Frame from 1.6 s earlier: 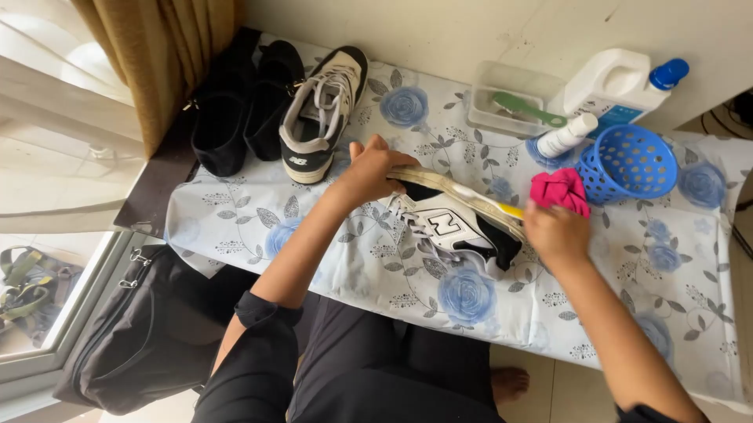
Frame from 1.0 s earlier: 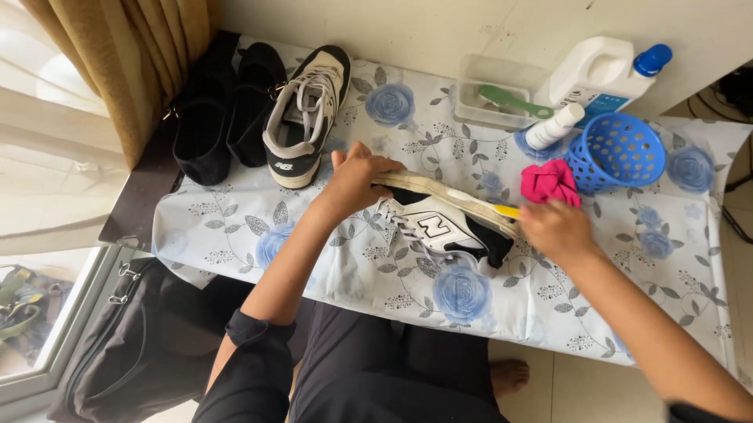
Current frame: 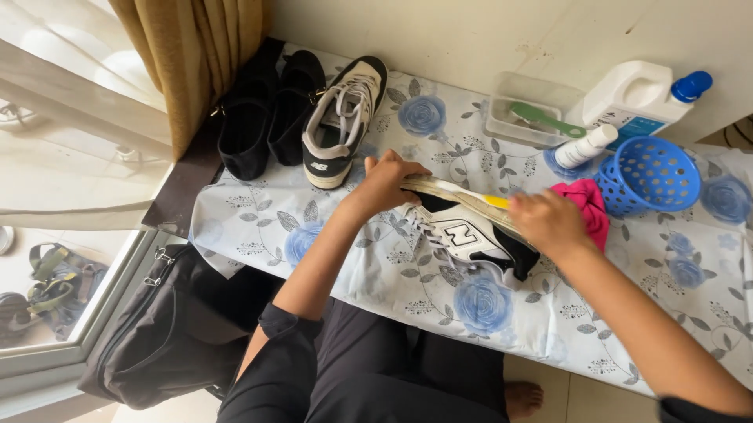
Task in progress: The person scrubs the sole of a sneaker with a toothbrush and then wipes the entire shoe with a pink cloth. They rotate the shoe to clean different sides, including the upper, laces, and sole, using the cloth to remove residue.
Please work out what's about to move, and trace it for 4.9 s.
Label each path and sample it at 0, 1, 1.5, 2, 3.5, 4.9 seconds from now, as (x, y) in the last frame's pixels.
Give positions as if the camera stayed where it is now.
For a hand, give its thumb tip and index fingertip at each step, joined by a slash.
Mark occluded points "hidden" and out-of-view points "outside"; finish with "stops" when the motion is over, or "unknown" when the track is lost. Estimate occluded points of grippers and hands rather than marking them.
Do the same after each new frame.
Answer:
yellow and white toothbrush: (482, 197) (480, 192) (466, 182) (485, 194) (467, 186) (546, 220)
left hand: (418, 209)/(424, 175) (420, 207)/(418, 174) (419, 206)/(415, 172) (420, 206)/(414, 176) (419, 210)/(410, 177) (454, 213)/(457, 181)
right hand: (510, 204)/(522, 208) (504, 190)/(516, 205) (505, 181)/(511, 203) (521, 192)/(533, 214) (498, 182)/(512, 200) (588, 223)/(587, 244)

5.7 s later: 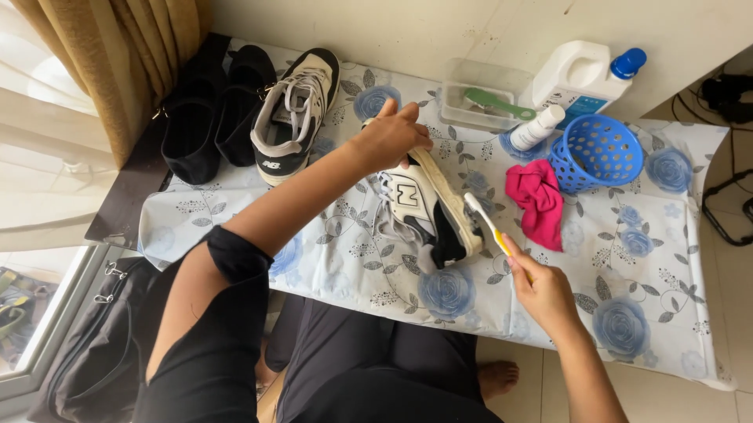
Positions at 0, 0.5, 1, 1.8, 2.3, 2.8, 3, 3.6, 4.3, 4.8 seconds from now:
black and white New Balance sneaker: (421, 197) (420, 193) (418, 191) (417, 178) (415, 184) (415, 190) (416, 183) (411, 197) (414, 197) (428, 213)
yellow and white toothbrush: (493, 229) (473, 219) (478, 231) (473, 236) (527, 266) (514, 234) (508, 230) (530, 215) (601, 146) (609, 188)
pink cloth: (537, 200) (537, 200) (537, 200) (537, 200) (537, 200) (537, 200) (537, 200) (537, 200) (537, 200) (531, 183)
left hand: (404, 168)/(426, 151) (404, 167)/(426, 148) (405, 168)/(425, 149) (442, 215)/(447, 190) (447, 241)/(447, 220) (441, 275)/(417, 252) (428, 255)/(419, 244) (371, 221)/(376, 212) (378, 227)/(387, 222) (395, 262)/(403, 257)
right hand: (514, 265)/(502, 238) (494, 253)/(483, 228) (500, 270)/(486, 242) (486, 271)/(482, 244) (524, 303)/(532, 279) (510, 268)/(530, 244) (505, 260)/(516, 235) (527, 246)/(537, 224) (597, 167)/(612, 148) (507, 196)/(530, 175)

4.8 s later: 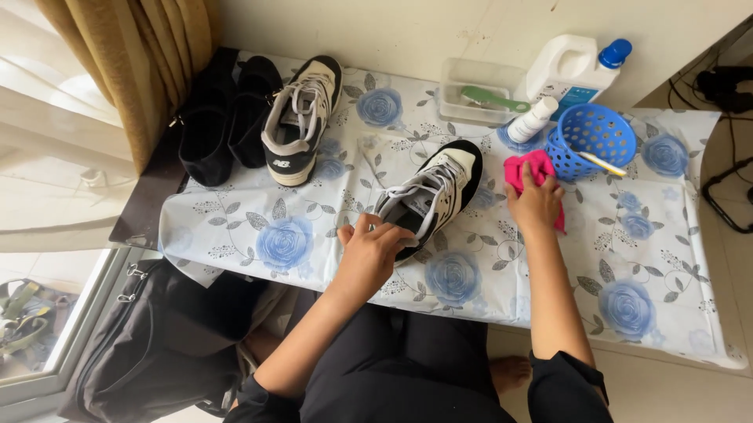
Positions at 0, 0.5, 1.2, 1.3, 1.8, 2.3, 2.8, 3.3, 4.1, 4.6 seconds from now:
pink cloth: (529, 172) (490, 313) (460, 183) (480, 178) (444, 198) (409, 245) (398, 268) (446, 239) (467, 174) (477, 164)
left hand: (402, 245)/(410, 240) (478, 284)/(487, 281) (423, 245)/(427, 221) (422, 242)/(427, 218) (411, 230)/(402, 190) (387, 224)/(401, 194) (372, 210)/(387, 186) (410, 246)/(415, 224) (398, 249)/(403, 241) (410, 234)/(421, 229)
right hand: (507, 186)/(527, 165) (494, 282)/(491, 275) (461, 196)/(469, 181) (487, 188)/(495, 173) (450, 203)/(459, 189) (403, 253)/(416, 242) (386, 270)/(383, 271) (451, 219)/(467, 213) (472, 172)/(484, 156) (477, 159)/(487, 152)

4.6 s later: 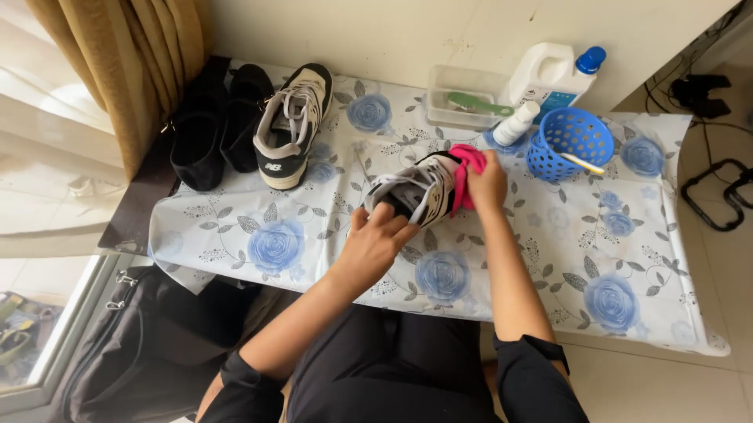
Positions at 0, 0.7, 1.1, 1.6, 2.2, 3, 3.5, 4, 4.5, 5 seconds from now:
black and white New Balance sneaker: (414, 194) (414, 191) (415, 198) (408, 201) (415, 202) (418, 203) (414, 207) (415, 200) (415, 206) (421, 213)
pink cloth: (465, 170) (463, 175) (444, 168) (424, 155) (451, 153) (501, 148) (455, 186) (463, 203) (475, 238) (385, 288)
left hand: (400, 236)/(411, 231) (393, 238)/(399, 220) (409, 229)/(396, 200) (406, 223)/(395, 208) (405, 227)/(397, 207) (408, 226)/(399, 203) (409, 222)/(401, 202) (402, 237)/(393, 226) (400, 219)/(389, 211) (391, 218)/(386, 216)
right hand: (465, 165)/(474, 159) (474, 166)/(477, 154) (452, 165)/(443, 153) (427, 161)/(418, 163) (458, 154)/(445, 153) (503, 158)/(510, 138) (463, 201)/(457, 178) (451, 228)/(467, 204) (486, 239)/(486, 233) (390, 312)/(367, 297)

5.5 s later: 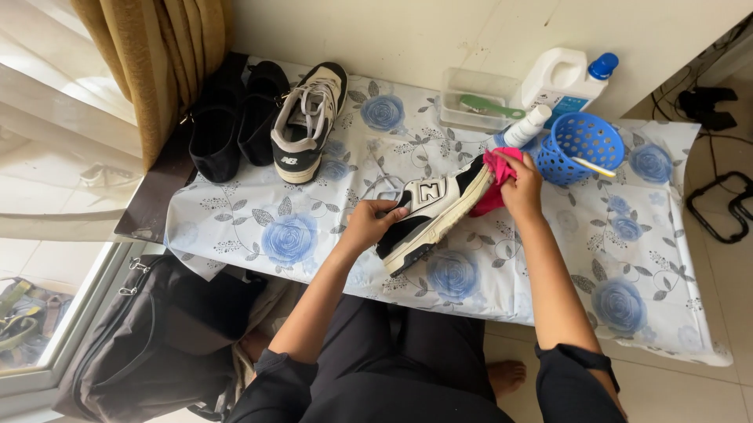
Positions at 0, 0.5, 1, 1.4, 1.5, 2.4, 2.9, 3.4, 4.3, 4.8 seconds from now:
black and white New Balance sneaker: (435, 211) (430, 209) (430, 208) (436, 208) (435, 205) (421, 196) (423, 196) (416, 195) (427, 190) (426, 189)
pink cloth: (497, 176) (456, 225) (454, 223) (491, 179) (496, 178) (484, 204) (511, 228) (467, 247) (384, 193) (373, 198)
left hand: (409, 210)/(402, 206) (407, 209)/(399, 205) (409, 209)/(400, 206) (411, 205)/(409, 202) (413, 204)/(413, 198) (436, 206)/(446, 193) (448, 232)/(455, 188) (440, 273)/(421, 275) (356, 189)/(358, 167) (361, 189)/(368, 173)
right hand: (509, 172)/(495, 152) (464, 232)/(450, 208) (461, 235)/(446, 216) (506, 161)/(497, 153) (511, 166)/(502, 156) (494, 204)/(484, 182) (537, 215)/(530, 200) (498, 232)/(492, 237) (393, 231)/(377, 202) (364, 231)/(347, 210)

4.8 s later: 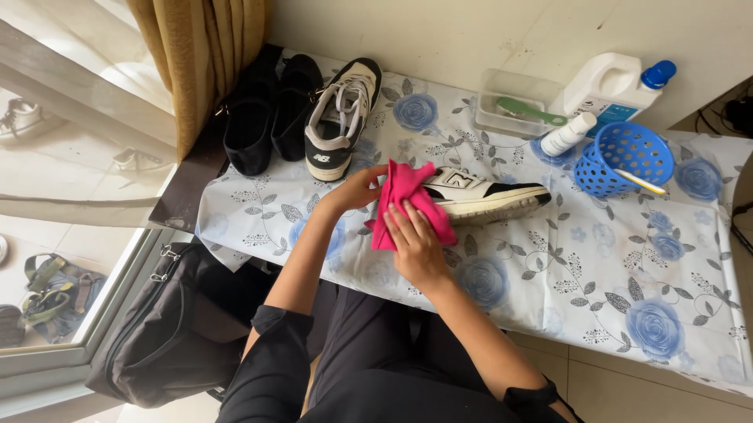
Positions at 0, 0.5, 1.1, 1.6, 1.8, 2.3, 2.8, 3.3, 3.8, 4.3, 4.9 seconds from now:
black and white New Balance sneaker: (461, 194) (483, 226) (501, 206) (522, 176) (534, 171) (448, 205) (424, 212) (422, 200) (422, 200) (440, 206) (442, 216)
pink cloth: (409, 202) (544, 225) (512, 273) (586, 244) (597, 201) (520, 129) (465, 159) (455, 127) (461, 143) (484, 151) (511, 161)
left hand: (395, 191)/(402, 174) (471, 225)/(457, 211) (513, 195)/(494, 189) (525, 146)/(509, 150) (535, 142)/(514, 135) (479, 137)/(448, 119) (450, 136)/(444, 134) (448, 129)/(431, 128) (449, 138)/(433, 136) (480, 152)/(450, 131) (503, 177)/(482, 146)
right hand: (398, 234)/(383, 213) (572, 221)/(580, 200) (454, 285)/(443, 269) (582, 256)/(616, 249) (625, 202)/(646, 182) (533, 103)/(539, 87) (462, 183)/(453, 166) (462, 131)/(455, 124) (471, 145)/(465, 140) (449, 127)/(444, 130) (508, 170)/(501, 164)

